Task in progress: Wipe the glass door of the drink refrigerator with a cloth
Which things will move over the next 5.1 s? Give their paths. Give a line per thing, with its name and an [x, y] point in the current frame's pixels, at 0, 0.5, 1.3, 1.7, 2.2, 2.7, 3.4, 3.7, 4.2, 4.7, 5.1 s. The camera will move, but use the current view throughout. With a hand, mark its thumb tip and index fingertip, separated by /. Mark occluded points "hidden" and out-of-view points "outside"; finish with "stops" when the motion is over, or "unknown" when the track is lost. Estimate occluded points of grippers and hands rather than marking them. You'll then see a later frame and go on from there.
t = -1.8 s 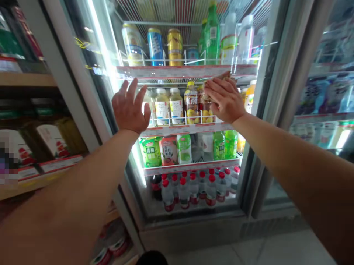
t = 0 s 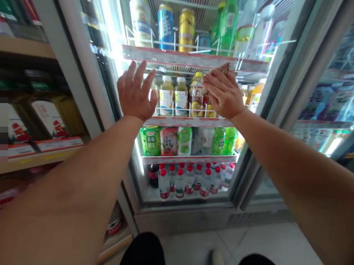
beige-brown cleaning cloth: [221, 77] [218, 67] [218, 69] [223, 82] [226, 89] [239, 60] [233, 72] [214, 82] [224, 83] [227, 87] [231, 86]
right hand: [208, 94]/[198, 83] [208, 82]/[199, 71] [207, 82]/[200, 69] [212, 96]/[204, 84] [216, 105]/[209, 93] [227, 65]/[230, 47] [221, 86]/[221, 68] [207, 100]/[199, 85] [213, 98]/[210, 80] [214, 101]/[211, 82] [219, 100]/[220, 81]

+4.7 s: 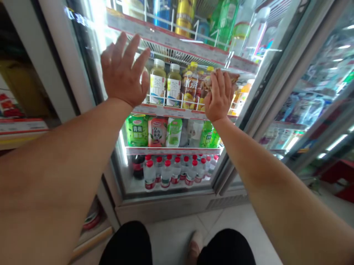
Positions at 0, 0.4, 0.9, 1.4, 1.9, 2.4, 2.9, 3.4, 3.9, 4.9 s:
beige-brown cleaning cloth: [222, 82] [226, 82] [227, 84] [228, 86] [221, 110] [203, 122] [213, 114] [213, 114] [192, 122] [196, 130]
left hand: [149, 80]/[150, 50] [145, 80]/[150, 49] [148, 79]/[151, 50] [146, 79]/[149, 50] [150, 78]/[145, 52] [157, 140]/[163, 127] [155, 139]/[158, 124] [159, 143]/[160, 128] stops
right hand: [208, 95]/[208, 75] [213, 94]/[216, 75] [212, 95]/[214, 76] [214, 98]/[217, 80] [211, 120]/[211, 104] [202, 128]/[195, 114] [203, 125]/[201, 109] [197, 126]/[198, 110] [184, 132]/[178, 118] [191, 140]/[184, 129]

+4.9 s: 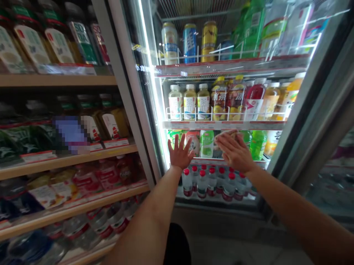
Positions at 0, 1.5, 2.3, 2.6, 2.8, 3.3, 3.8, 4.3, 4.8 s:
beige-brown cleaning cloth: [228, 140] [223, 151] [229, 114] [213, 130] [214, 128] [217, 133] [210, 94] [203, 91] [202, 94]
left hand: [193, 150]/[191, 138] [192, 150]/[191, 138] [192, 149]/[191, 137] [192, 149]/[191, 137] [209, 151]/[214, 138] [218, 143]/[229, 132] [221, 113]/[228, 96] [218, 115]/[220, 95] [214, 117]/[221, 101]
right hand: [223, 150]/[214, 140] [221, 159]/[212, 150] [221, 127]/[213, 116] [211, 142]/[203, 128] [212, 142]/[204, 126] [246, 126]/[250, 105] [240, 126]/[251, 108] [241, 127]/[249, 109] [241, 127]/[245, 111]

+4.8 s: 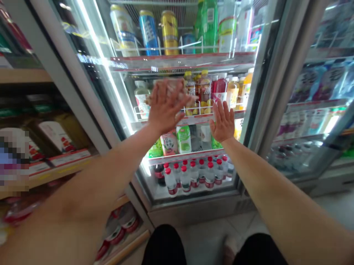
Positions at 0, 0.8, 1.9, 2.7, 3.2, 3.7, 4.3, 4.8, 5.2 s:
beige-brown cleaning cloth: [169, 91] [163, 88] [156, 88] [167, 119] [155, 107] [142, 96] [168, 119] [164, 112] [161, 106]
left hand: [184, 113]/[189, 96] [180, 110]/[178, 88] [170, 112]/[167, 104] [175, 136]/[179, 120] [166, 125]/[167, 107] [159, 118]/[159, 99] [170, 129]/[179, 117] [167, 127]/[180, 119] [165, 123]/[177, 111]
right hand: [211, 120]/[212, 105] [211, 122]/[215, 105] [210, 121]/[212, 104] [210, 123]/[215, 106] [199, 94]/[202, 71] [200, 95]/[203, 72] [200, 96]/[201, 73] unknown

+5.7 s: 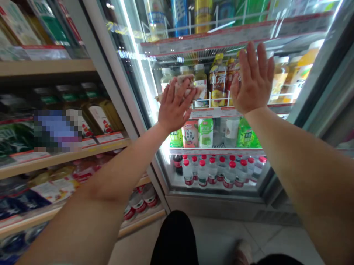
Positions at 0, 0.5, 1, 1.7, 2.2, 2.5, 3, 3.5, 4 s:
beige-brown cleaning cloth: [179, 88] [196, 110] [178, 88] [189, 92] [179, 71] [192, 90] [180, 80] [198, 106] [193, 101]
left hand: [189, 110]/[198, 91] [195, 122]/[210, 110] [186, 110]/[197, 96] [190, 112]/[206, 97] [190, 97]/[199, 74] [196, 111]/[213, 97] [192, 104]/[197, 82] [199, 119]/[210, 102] [195, 117]/[209, 103]

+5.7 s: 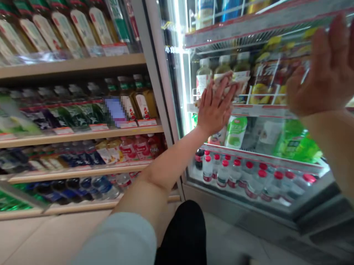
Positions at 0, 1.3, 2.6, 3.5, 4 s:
beige-brown cleaning cloth: [219, 91] [223, 116] [207, 103] [197, 92] [219, 103]
left hand: [230, 108]/[233, 91] [220, 120]/[244, 114] [206, 113]/[224, 104] [200, 106]/[211, 92] [216, 110]/[236, 101]
right hand: [298, 70]/[313, 24] [298, 71]/[312, 30] [299, 70]/[315, 30] [299, 71]/[314, 28] [299, 73]/[308, 30]

